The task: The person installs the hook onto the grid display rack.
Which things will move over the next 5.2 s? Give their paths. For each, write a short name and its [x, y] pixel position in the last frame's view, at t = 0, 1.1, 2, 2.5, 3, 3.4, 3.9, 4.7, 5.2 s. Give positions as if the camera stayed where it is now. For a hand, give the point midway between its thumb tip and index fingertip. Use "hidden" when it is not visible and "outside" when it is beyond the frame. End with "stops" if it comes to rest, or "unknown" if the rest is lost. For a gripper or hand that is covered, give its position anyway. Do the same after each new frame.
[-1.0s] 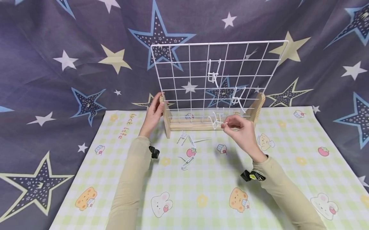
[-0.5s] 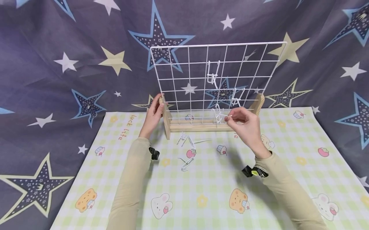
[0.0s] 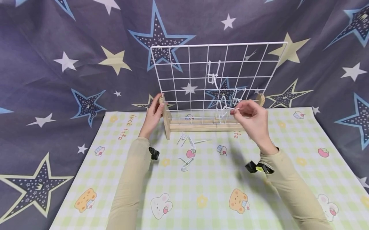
white wire hook: [223, 107] [257, 80] [268, 67] [266, 70] stops
left hand: [159, 99] [158, 99] [159, 98] [159, 99] [158, 97] [155, 106] [156, 123] [170, 129] [177, 133]
right hand: [231, 110] [262, 82] [270, 71] [265, 81] [262, 90] [257, 94] stops

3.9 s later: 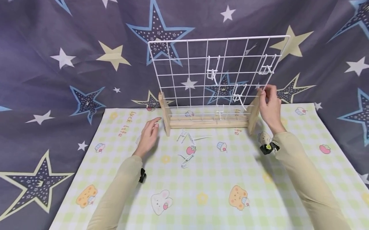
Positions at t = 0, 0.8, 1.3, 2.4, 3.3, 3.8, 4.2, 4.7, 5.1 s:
white wire hook: [182, 135] [182, 135] [182, 135] [181, 138] [179, 130] [181, 122] [188, 116] [193, 115] [194, 110]
left hand: [155, 121] [170, 126] [177, 130] [176, 132] [172, 129] [171, 124] [179, 120] [184, 117] [186, 112]

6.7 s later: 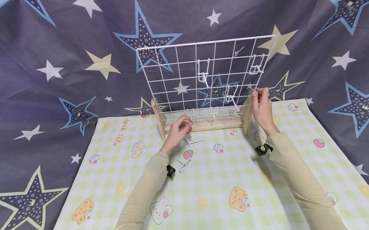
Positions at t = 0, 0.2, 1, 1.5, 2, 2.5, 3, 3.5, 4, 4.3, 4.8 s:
white wire hook: [190, 142] [190, 142] [190, 142] [189, 143] [190, 147] [185, 147] [183, 149] [177, 155] [173, 156] [171, 155] [170, 149]
left hand: [188, 122] [188, 124] [183, 134] [181, 138] [181, 143] [176, 145] [173, 146] [170, 149] [166, 151] [163, 150] [162, 148]

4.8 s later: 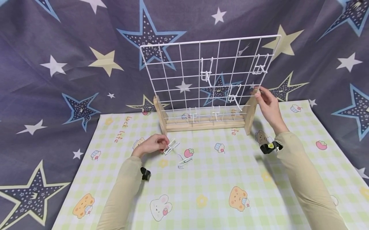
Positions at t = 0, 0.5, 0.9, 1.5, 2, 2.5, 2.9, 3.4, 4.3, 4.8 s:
white wire hook: [171, 148] [174, 142] [174, 136] [175, 124] [173, 116] [170, 116] [170, 113] [171, 113] [175, 101] [178, 98]
left hand: [163, 146] [167, 142] [167, 137] [168, 126] [165, 118] [163, 117] [163, 115] [164, 115] [168, 102] [171, 98]

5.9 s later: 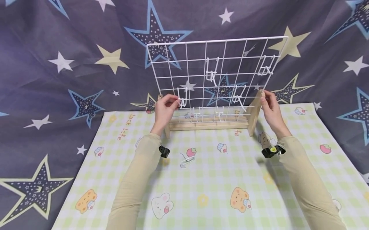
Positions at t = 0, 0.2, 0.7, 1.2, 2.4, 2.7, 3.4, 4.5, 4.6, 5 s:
white wire hook: [187, 161] [187, 161] [187, 161] [187, 161] [187, 161] [187, 160] [190, 152] [181, 145] [180, 145] [174, 147]
left hand: [175, 100] [175, 100] [175, 108] [178, 124] [180, 150] [180, 153] [179, 148] [172, 137] [171, 137] [168, 137]

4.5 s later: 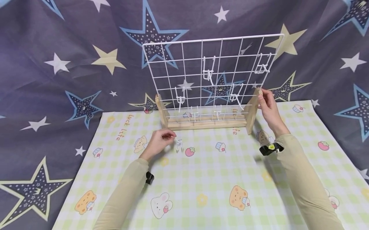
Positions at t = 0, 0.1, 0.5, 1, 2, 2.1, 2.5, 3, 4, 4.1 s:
white wire hook: [179, 144] [178, 144] [173, 147] [167, 145] [168, 146] [167, 145] [166, 143] [161, 137] [160, 111] [159, 109]
left hand: [171, 137] [169, 137] [166, 137] [163, 140] [161, 142] [161, 142] [161, 140] [155, 134] [153, 109] [152, 107]

